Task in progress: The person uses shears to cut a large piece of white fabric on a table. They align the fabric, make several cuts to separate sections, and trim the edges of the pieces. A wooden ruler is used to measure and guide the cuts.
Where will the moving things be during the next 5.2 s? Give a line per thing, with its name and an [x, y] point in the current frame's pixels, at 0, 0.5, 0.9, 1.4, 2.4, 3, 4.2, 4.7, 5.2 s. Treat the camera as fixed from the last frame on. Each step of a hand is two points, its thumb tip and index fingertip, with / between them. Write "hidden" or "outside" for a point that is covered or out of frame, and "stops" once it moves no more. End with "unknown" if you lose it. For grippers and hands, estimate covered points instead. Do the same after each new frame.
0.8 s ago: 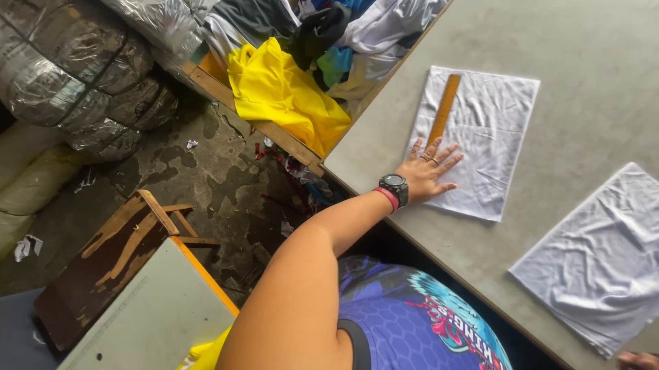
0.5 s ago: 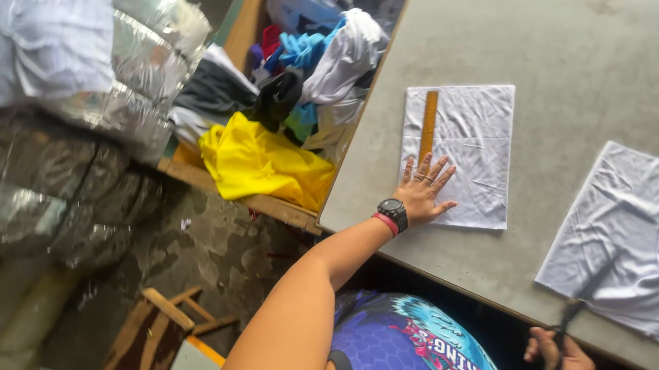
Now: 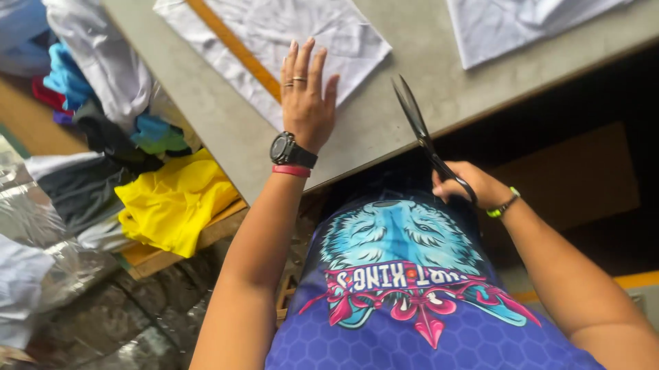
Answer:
black tailor's shears: [427, 146] [417, 127] [417, 126] [418, 125] [411, 104] [422, 108] [424, 102] [414, 96] [413, 92]
folded white fabric piece: [283, 36] [280, 35] [280, 36] [280, 38] [274, 55] [278, 52] [289, 66] stops
left hand: [335, 75]/[325, 51] [379, 51]/[376, 52] [376, 49]/[373, 53] [375, 50]/[372, 52] [371, 64]/[365, 54] [373, 53]/[374, 52] [368, 62]/[370, 78] [368, 61]/[372, 71] [367, 60]/[375, 73]
right hand: [435, 192]/[440, 191] [426, 177]/[432, 179] [429, 176]/[437, 177] [432, 174]/[440, 176] [436, 153]/[442, 158] [451, 160]/[455, 163] [463, 150]/[473, 154] [442, 144]/[461, 147] [448, 138]/[453, 147]

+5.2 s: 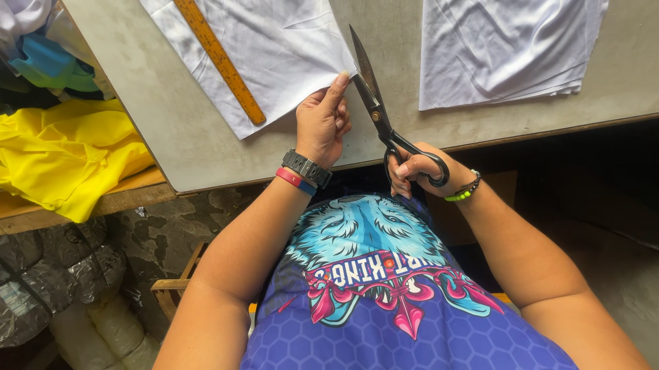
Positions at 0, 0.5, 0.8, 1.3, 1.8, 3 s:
black tailor's shears: [379, 118] [381, 119] [381, 123] [369, 94] [362, 71] outside
folded white fabric piece: [255, 48] [257, 48] [259, 47] [258, 47] outside [243, 5]
right hand: [399, 172]/[400, 179] [397, 173]/[408, 181] [400, 177]/[405, 185] [383, 149]/[392, 160] [374, 125]/[384, 141] [340, 49]/[351, 71]

